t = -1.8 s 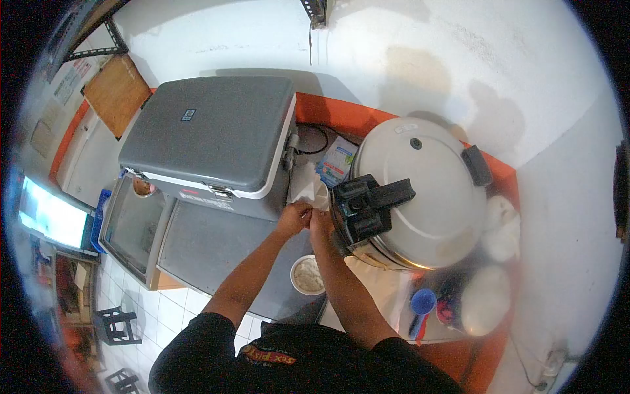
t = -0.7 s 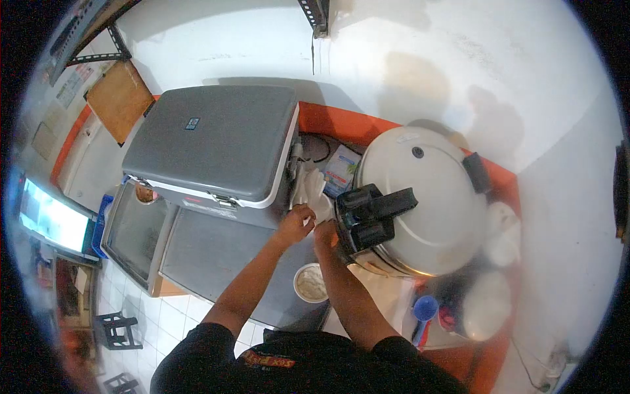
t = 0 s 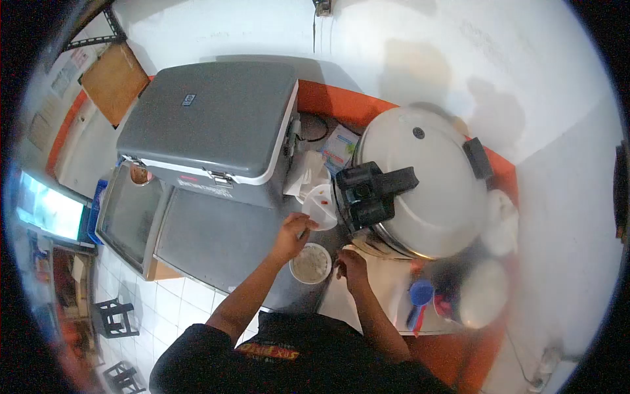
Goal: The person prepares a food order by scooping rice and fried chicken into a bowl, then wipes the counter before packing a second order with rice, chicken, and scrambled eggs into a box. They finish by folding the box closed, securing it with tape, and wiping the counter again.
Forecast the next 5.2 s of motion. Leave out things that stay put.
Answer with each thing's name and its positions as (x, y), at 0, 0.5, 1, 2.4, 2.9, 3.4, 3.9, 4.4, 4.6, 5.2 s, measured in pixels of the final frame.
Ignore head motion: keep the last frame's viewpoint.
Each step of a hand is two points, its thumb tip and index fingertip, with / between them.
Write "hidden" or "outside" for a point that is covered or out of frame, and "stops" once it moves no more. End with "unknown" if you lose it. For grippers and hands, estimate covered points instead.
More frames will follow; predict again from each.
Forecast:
blue and white paper rice bowl: (311, 264) (311, 264) (311, 264) hidden (314, 274) (312, 259) outside outside outside outside
white divided bowl insert: (321, 207) (312, 246) (328, 158) (340, 282) (316, 275) (314, 260) (286, 390) outside outside outside
left hand: (309, 228)/(312, 224) (299, 268)/(304, 263) (324, 147)/(327, 149) (324, 300)/(331, 296) (311, 289)/(312, 281) (299, 251)/(299, 244) (291, 355)/(295, 353) outside outside unknown
right hand: (341, 250)/(338, 253) (361, 282)/(357, 280) (381, 301)/(377, 297) (393, 302)/(394, 286) (341, 290)/(343, 280) (324, 263)/(330, 265) (284, 393)/(302, 393) outside outside outside

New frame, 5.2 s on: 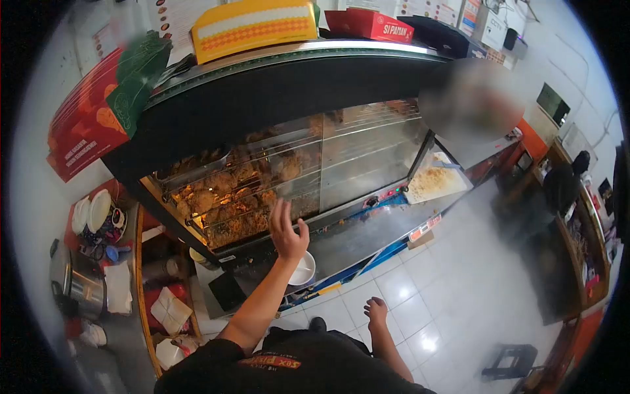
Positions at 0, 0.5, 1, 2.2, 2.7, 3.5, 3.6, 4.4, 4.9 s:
sliding glass door: (340, 163) (353, 152) stops
small steel food pan: hidden (283, 186) (283, 186) (283, 200) (283, 246) (264, 273) (261, 272) (264, 271) (255, 274)
black measuring scoop: hidden hidden hidden hidden (281, 243) (268, 276) (268, 282) (266, 286) (265, 287)
left hand: (299, 217)/(286, 199) (275, 203)/(266, 200) (260, 195)/(256, 204) (262, 203)/(264, 202) (267, 275)/(264, 257) (261, 305)/(256, 289) (259, 303)/(253, 286) (260, 303)/(253, 286) (251, 304)/(244, 287)
right hand: (369, 299)/(371, 295) (371, 302)/(372, 298) (373, 300)/(373, 298) (376, 303)/(375, 300) (345, 279)/(343, 275) (276, 277)/(274, 275) (278, 284)/(277, 281) (276, 284)/(275, 281) (279, 270)/(279, 271)

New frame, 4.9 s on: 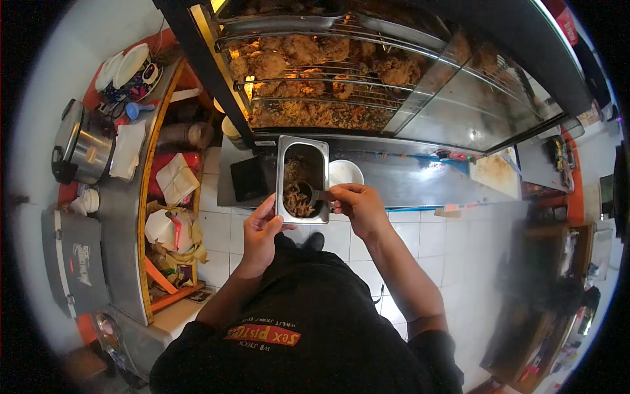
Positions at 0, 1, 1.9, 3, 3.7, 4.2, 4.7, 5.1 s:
small steel food pan: (302, 180) (287, 176) (296, 181) (313, 185) (354, 135) (370, 104) (364, 90) (366, 90)
black measuring scoop: (304, 198) (359, 167) (354, 172) (330, 180) (355, 143) (374, 104) hidden hidden
left hand: (280, 216)/(279, 191) (270, 206)/(269, 186) (278, 211)/(275, 191) (294, 218)/(293, 195) (327, 154)/(333, 134) (349, 103)/(355, 92) (354, 77)/(358, 78) (351, 89)/(349, 86)
right hand: (334, 186)/(331, 186) (385, 170)/(383, 169) (369, 186)/(371, 182) (362, 199)/(361, 195) (403, 218)/(401, 212) (411, 247)/(409, 241) (406, 241)/(404, 234) (394, 238)/(393, 233)

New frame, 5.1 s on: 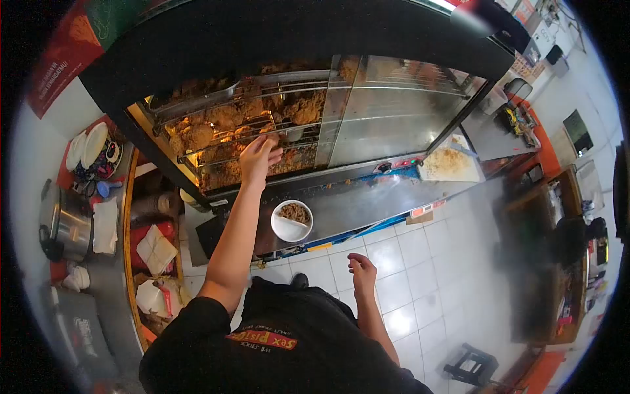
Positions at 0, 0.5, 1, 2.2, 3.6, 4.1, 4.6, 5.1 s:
silver foil pouch: hidden hidden hidden hidden (362, 246) (413, 258) (419, 185) (427, 172)
lime green measuring spoon: hidden hidden hidden hidden hidden hidden (432, 116) (414, 109)
left hand: (271, 139)/(271, 136) (261, 304)/(260, 293) (289, 284)/(294, 277) (318, 198)/(307, 197) (360, 254)/(358, 254) (407, 269)/(404, 266) (418, 201)/(418, 199) (430, 186)/(429, 182)
right hand: (352, 258)/(350, 253) (323, 253)/(322, 248) (350, 267)/(350, 263) (374, 318)/(373, 318) (376, 298)/(374, 298) (420, 250)/(418, 248) (442, 159)/(440, 158) (411, 122)/(412, 122)

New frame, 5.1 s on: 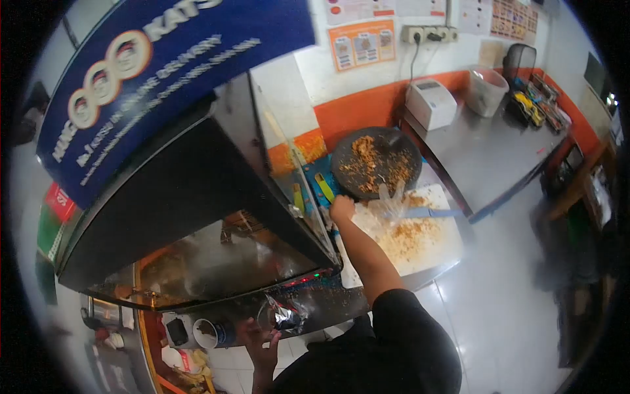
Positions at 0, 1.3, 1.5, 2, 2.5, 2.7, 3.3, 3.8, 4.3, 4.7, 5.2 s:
silver foil pouch: (282, 314) (263, 319) (263, 321) (264, 322) (261, 323) (262, 327) (227, 373) (194, 382) (187, 377) (188, 372) (187, 369)
lime green measuring spoon: (325, 187) (231, 331) (232, 332) (243, 317) (252, 314) (254, 313) (196, 328) (184, 336) (178, 339) (179, 344) (180, 347)
left hand: (279, 333)/(273, 331) (280, 337)/(268, 335) (280, 338)/(267, 337) (276, 338)/(262, 338) (270, 338)/(259, 336) (268, 340)/(261, 337) (234, 389)/(230, 389) (200, 393)/(197, 393) (193, 389)/(189, 389) (192, 383)/(188, 384) (191, 381)/(189, 381)
right hand: (335, 200)/(338, 198) (259, 328)/(255, 323) (259, 330)/(255, 325) (270, 298)/(271, 299) (284, 286)/(287, 288) (287, 281)/(289, 282) (216, 307)/(218, 308) (200, 324)/(202, 324) (197, 332)/(197, 329) (204, 342)/(202, 338) (206, 345)/(202, 341)

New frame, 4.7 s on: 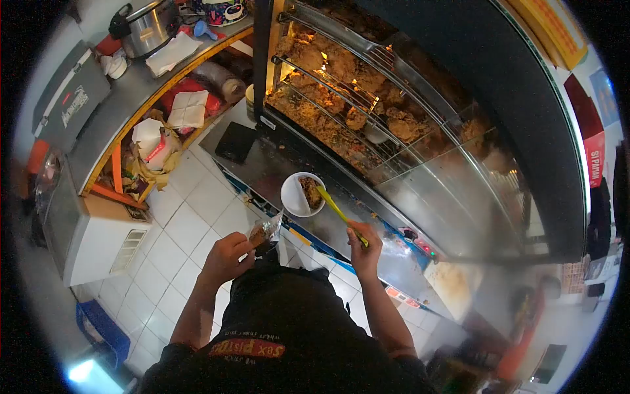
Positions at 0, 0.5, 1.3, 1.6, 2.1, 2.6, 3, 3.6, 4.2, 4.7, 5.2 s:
silver foil pouch: (266, 234) (267, 229) (291, 239) (337, 260) (425, 277) (388, 306) (303, 328) (265, 334) (296, 283) hidden hidden
lime green measuring spoon: (339, 212) (335, 215) (387, 250) (448, 292) hidden hidden hidden hidden hidden hidden hidden
left hand: (252, 252)/(247, 249) (255, 247)/(250, 245) (279, 252)/(275, 250) (321, 265)/(319, 263) (412, 286)/(412, 283) (374, 310)/(377, 307) (282, 327)/(274, 321) (253, 333)/(251, 326) (268, 289)/(259, 273) (233, 333)/(227, 329) (234, 333)/(230, 329)
right hand: (350, 229)/(351, 222) (344, 231)/(346, 225) (404, 263)/(400, 259) (448, 306)/(444, 303) (441, 278)/(443, 275) (398, 297)/(398, 295) (327, 316)/(331, 316) (278, 329)/(279, 327) (301, 287)/(307, 287) (333, 252)/(338, 243) (328, 240)/(332, 236)

